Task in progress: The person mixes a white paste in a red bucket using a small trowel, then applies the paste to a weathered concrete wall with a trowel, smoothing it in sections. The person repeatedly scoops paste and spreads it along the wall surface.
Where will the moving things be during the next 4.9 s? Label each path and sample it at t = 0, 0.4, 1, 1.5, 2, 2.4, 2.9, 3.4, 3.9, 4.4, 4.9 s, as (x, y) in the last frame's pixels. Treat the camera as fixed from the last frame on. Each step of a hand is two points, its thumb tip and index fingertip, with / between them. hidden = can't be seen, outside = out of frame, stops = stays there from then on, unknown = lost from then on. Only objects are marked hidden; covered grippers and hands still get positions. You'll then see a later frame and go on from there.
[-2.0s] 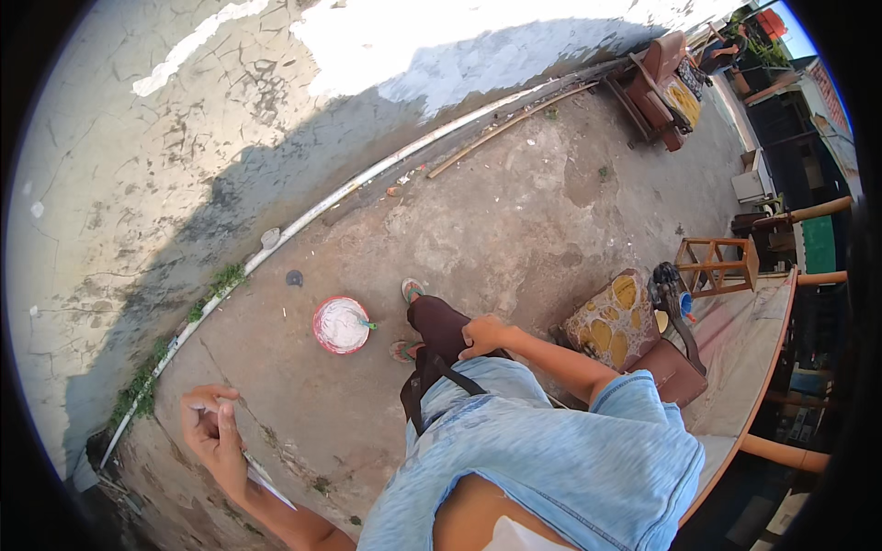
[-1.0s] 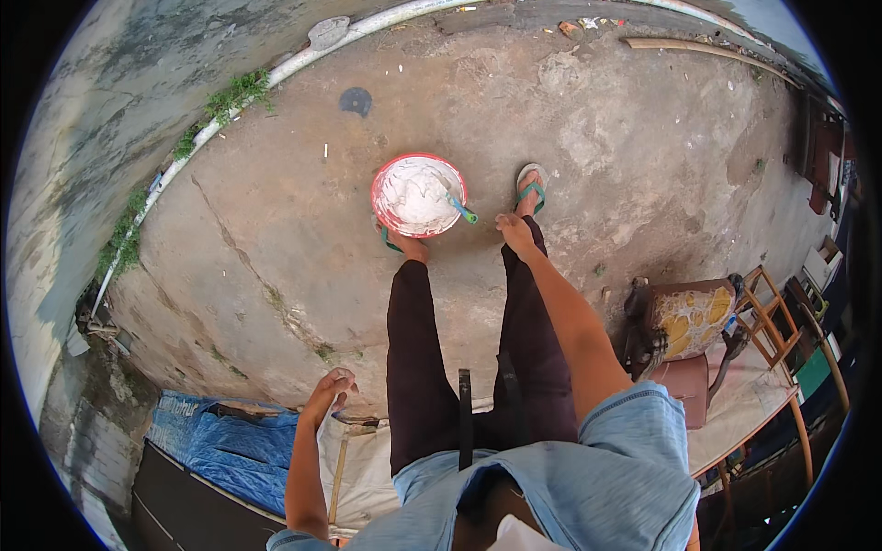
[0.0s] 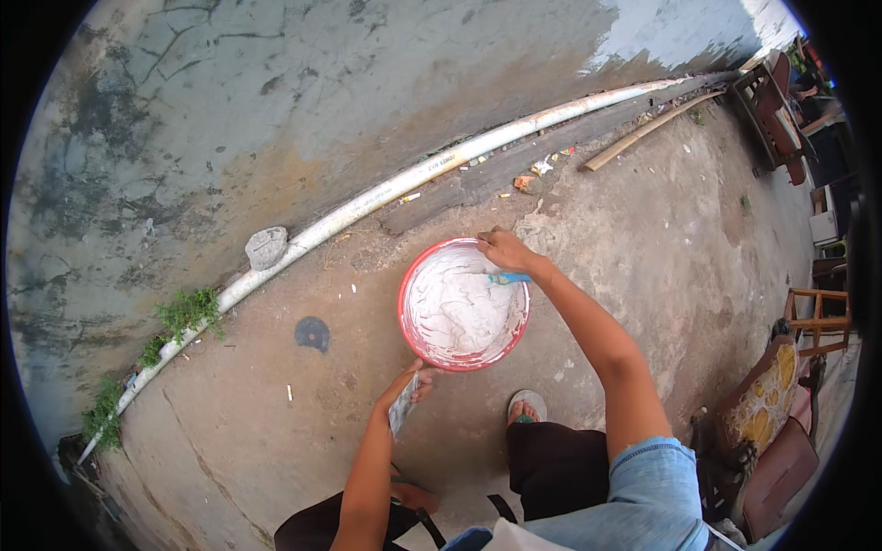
red bucket of white paste: (463, 304) (480, 302) (474, 305) (481, 301) (485, 297) (488, 299) (497, 296) stops
small trowel with blue-green handle: (499, 278) (515, 277) (513, 305) (523, 261) (521, 250) (532, 257) (532, 245) (518, 251) (499, 265) (526, 272) (531, 266)
flat rectangular metal scraper: (402, 406) (407, 387) (416, 381) (424, 383) (429, 372) (433, 374) (443, 366) (437, 359) (438, 358) (444, 362) (435, 366)
left hand: (420, 358)/(437, 370) (423, 350)/(431, 348) (433, 345)/(436, 336) (439, 333)/(442, 320) (436, 317)/(442, 309) (442, 315)/(448, 311) (455, 307)/(455, 307) (454, 304)/(457, 304) (456, 305)/(456, 308) (464, 304)/(463, 302) (449, 307)/(450, 304)
right hand: (477, 245)/(480, 243) (530, 279)/(530, 257) (533, 310)/(528, 303) (531, 267)/(530, 254) (524, 255)/(522, 248) (535, 259)/(536, 252) (536, 246)/(536, 239) (516, 257)/(516, 245) (505, 275)/(504, 266) (529, 274)/(529, 267) (533, 269)/(533, 262)

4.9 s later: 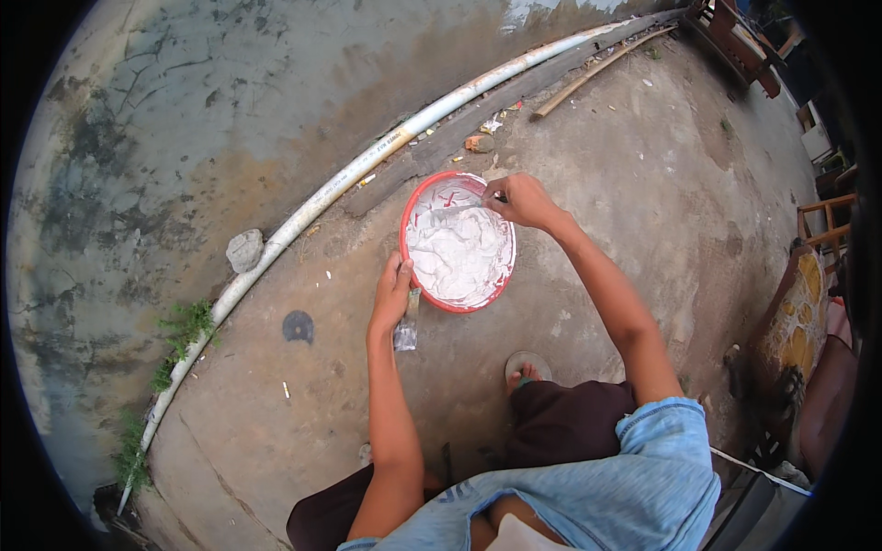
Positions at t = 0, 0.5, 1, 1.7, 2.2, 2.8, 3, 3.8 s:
small trowel with blue-green handle: (482, 201) (455, 213) (442, 226) (492, 266) (496, 282) (525, 223) (521, 208) (526, 293)
flat rectangular metal scraper: (407, 325) (400, 321) (399, 320) (403, 328) (407, 330) (411, 331) (415, 332) (444, 337)
left hand: (408, 260)/(412, 260) (404, 257)/(413, 255) (403, 253)/(411, 255) (403, 260)/(412, 262) (412, 259)/(417, 264) (420, 260)/(420, 271) (423, 263)/(418, 276) (445, 265)/(437, 278)
right hand: (488, 206)/(488, 200) (462, 217)/(460, 210) (459, 230)/(454, 222) (508, 271)/(501, 264) (514, 291)/(509, 281) (540, 220)/(540, 223) (537, 208)/(537, 205) (539, 293)/(541, 304)

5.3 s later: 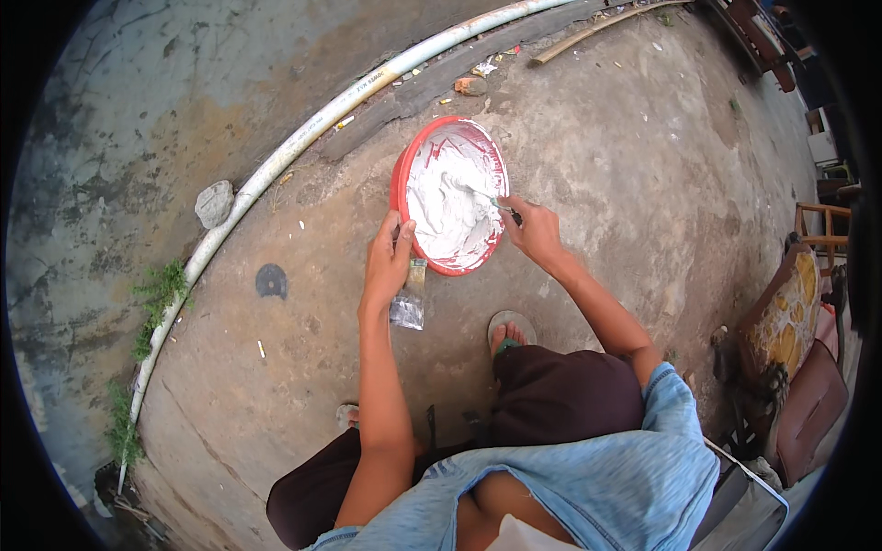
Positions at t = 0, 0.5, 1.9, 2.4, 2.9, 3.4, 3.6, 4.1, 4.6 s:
small trowel with blue-green handle: (493, 201) (491, 245) (500, 190) (497, 248) (480, 204) (481, 240) (495, 217) (488, 212) (495, 171)
flat rectangular metal scraper: (409, 298) (402, 290) (412, 284) (415, 285) (402, 293) (400, 294) (405, 295) (405, 286) (401, 272)
left hand: (411, 221)/(408, 232) (403, 216)/(400, 228) (408, 208)/(408, 220) (407, 208)/(406, 221) (391, 218)/(399, 227) (392, 220)/(398, 229) (400, 219)/(405, 228) (396, 212)/(401, 223) (392, 207)/(394, 217)
right hand: (498, 218)/(498, 205) (512, 250)/(508, 243) (518, 203)/(517, 191) (515, 250)/(510, 257) (498, 220)/(493, 202) (508, 254)/(498, 240) (519, 223)/(509, 210) (506, 228)/(499, 216) (509, 185)/(501, 173)

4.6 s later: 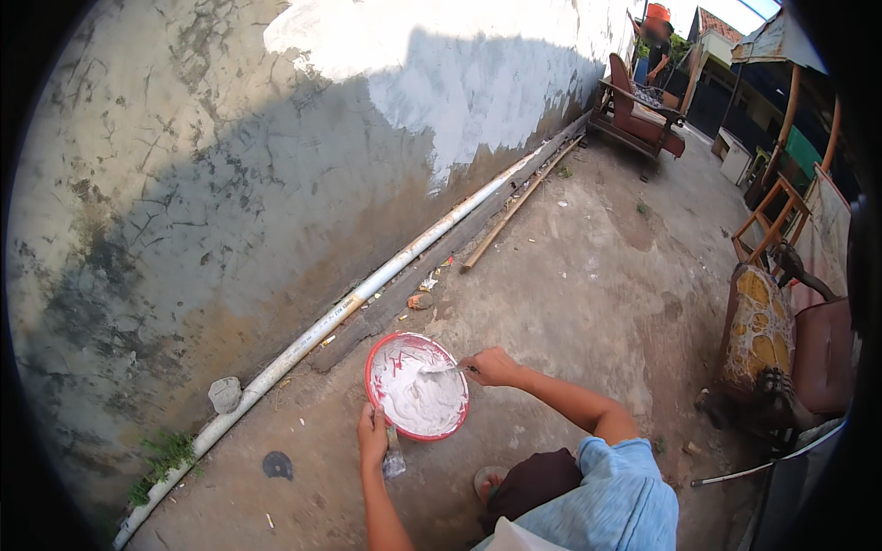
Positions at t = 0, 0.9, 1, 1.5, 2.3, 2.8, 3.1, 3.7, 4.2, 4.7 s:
small trowel with blue-green handle: (453, 368) (471, 407) (475, 406) (464, 395) (470, 395) (469, 397) (464, 411) (443, 398) (444, 407) (444, 415)
flat rectangular metal scraper: (394, 455) (393, 450) (394, 455) (387, 453) (390, 457) (400, 456) (410, 459) (391, 468) (397, 470) (389, 475)
right hand: (467, 375)/(459, 368) (485, 404)/(483, 409) (485, 403)/(486, 408) (473, 399)/(472, 394) (491, 394)/(488, 386) (485, 396)/(483, 396) (472, 410)/(473, 414) (455, 404)/(450, 394) (455, 410)/(455, 402) (457, 412)/(457, 416)

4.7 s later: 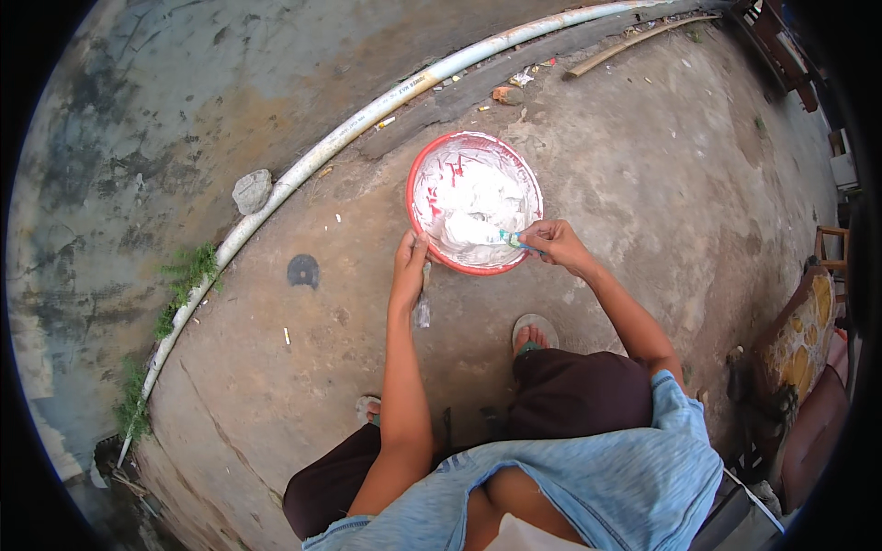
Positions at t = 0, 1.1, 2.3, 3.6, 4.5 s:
red bucket of white paste: (474, 202) (472, 199) (490, 186) (461, 199) (461, 199)
small trowel with blue-green handle: (506, 237) (525, 216) (503, 235) outside outside
flat rectangular metal scraper: (423, 299) (420, 304) (416, 282) (307, 224) (330, 251)
left hand: (424, 231)/(433, 233) (421, 232)/(425, 231) (439, 202)/(440, 202) (306, 204)/(314, 211) (324, 232)/(332, 236)
right hand: (522, 239)/(520, 243) (552, 233)/(548, 221) (510, 242)/(507, 242) outside (283, 16)/outside

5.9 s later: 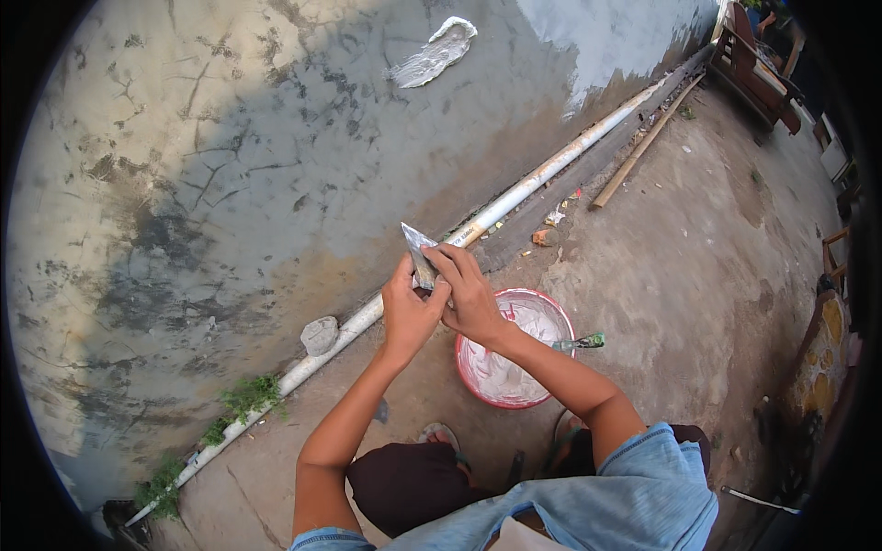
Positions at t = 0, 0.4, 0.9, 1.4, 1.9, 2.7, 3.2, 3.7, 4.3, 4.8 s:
flat rectangular metal scraper: (420, 255) (498, 173) (557, 206) (557, 210) (556, 214) (496, 53) (447, 59) (377, 151) (518, 73) (549, 82)
left hand: (441, 278)/(433, 256) (389, 204)/(390, 185) (372, 70)/(384, 62) (370, 71)/(381, 69) (363, 101)/(361, 91) (446, 363)/(427, 342) (453, 378)/(438, 343) (461, 389)/(448, 353) (456, 393)/(445, 354) (471, 390)/(464, 351)
right hand: (432, 293)/(426, 248) (498, 182)/(498, 168) (563, 207)/(562, 201) (562, 209)/(559, 205) (563, 213)/(559, 210) (489, 66)/(490, 51) (452, 82)/(451, 46) (391, 161)/(381, 135) (512, 88)/(526, 72) (546, 97)/(547, 84)

